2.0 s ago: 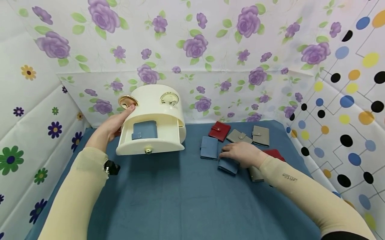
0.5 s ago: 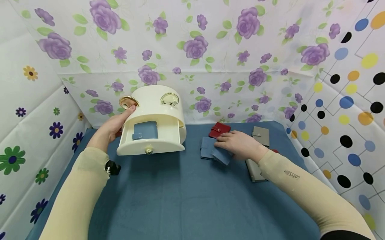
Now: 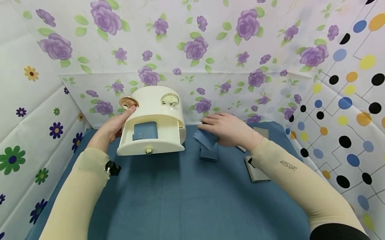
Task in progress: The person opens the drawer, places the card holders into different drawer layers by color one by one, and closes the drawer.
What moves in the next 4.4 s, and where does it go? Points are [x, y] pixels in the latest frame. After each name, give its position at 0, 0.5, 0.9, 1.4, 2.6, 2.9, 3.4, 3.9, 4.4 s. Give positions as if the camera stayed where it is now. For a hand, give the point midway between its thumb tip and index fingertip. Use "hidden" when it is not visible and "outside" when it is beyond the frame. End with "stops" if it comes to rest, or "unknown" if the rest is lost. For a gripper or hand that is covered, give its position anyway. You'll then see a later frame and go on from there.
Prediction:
blue card holder: [206, 139] [190, 131] [177, 128] [165, 124] [164, 131] [163, 131] [163, 132] stops
right hand: [205, 132] [189, 128] [177, 127] [166, 124] [158, 129] [159, 128] [159, 128] [160, 127] [164, 128]

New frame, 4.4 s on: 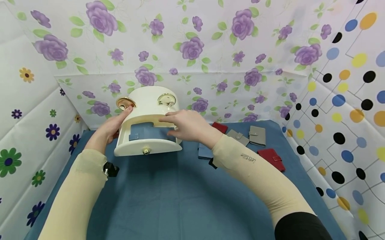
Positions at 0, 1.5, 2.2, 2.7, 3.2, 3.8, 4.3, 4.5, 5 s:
right hand: [161, 128] [184, 131] [193, 138] [199, 144] [202, 145] [201, 147] stops

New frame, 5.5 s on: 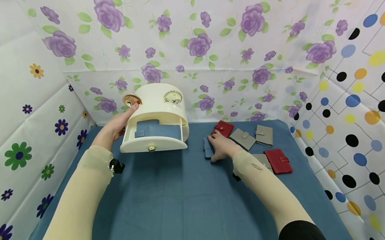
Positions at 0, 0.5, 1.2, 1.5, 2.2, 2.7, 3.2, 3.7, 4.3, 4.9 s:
blue card holder: [209, 147] [209, 146] [207, 138] [205, 136] [196, 131] [179, 127] [167, 124] [160, 125] [167, 126] [168, 125]
right hand: [206, 146] [207, 144] [204, 137] [202, 135] [192, 130] [176, 125] [163, 122] [156, 126] stops

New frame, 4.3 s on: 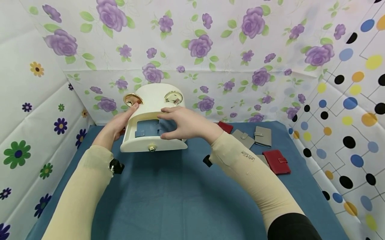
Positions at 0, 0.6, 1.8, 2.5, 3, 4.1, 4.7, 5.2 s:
right hand: [158, 126] [160, 124] [172, 124] [170, 128] [163, 140] [147, 153] [148, 146] [149, 142]

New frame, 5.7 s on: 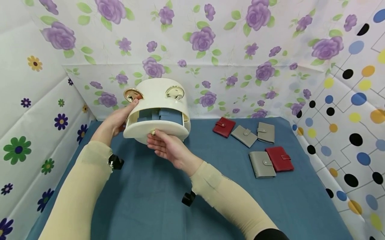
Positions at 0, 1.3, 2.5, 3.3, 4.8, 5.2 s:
cream drawer with arched front and gold knob: [156, 126] [157, 119] stops
cream rectangular drawer with gold knob: [143, 140] [143, 140] [143, 140] [164, 132] stops
right hand: [151, 133] [154, 121] [157, 138] stops

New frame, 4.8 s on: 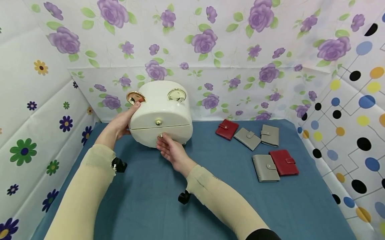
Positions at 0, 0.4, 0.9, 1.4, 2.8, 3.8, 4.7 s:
cream rectangular drawer with gold knob: [161, 136] [162, 136] [161, 138] [160, 142] [160, 146] stops
right hand: [159, 135] [160, 137] [159, 142] [159, 149] [159, 156] [181, 162] [242, 148]

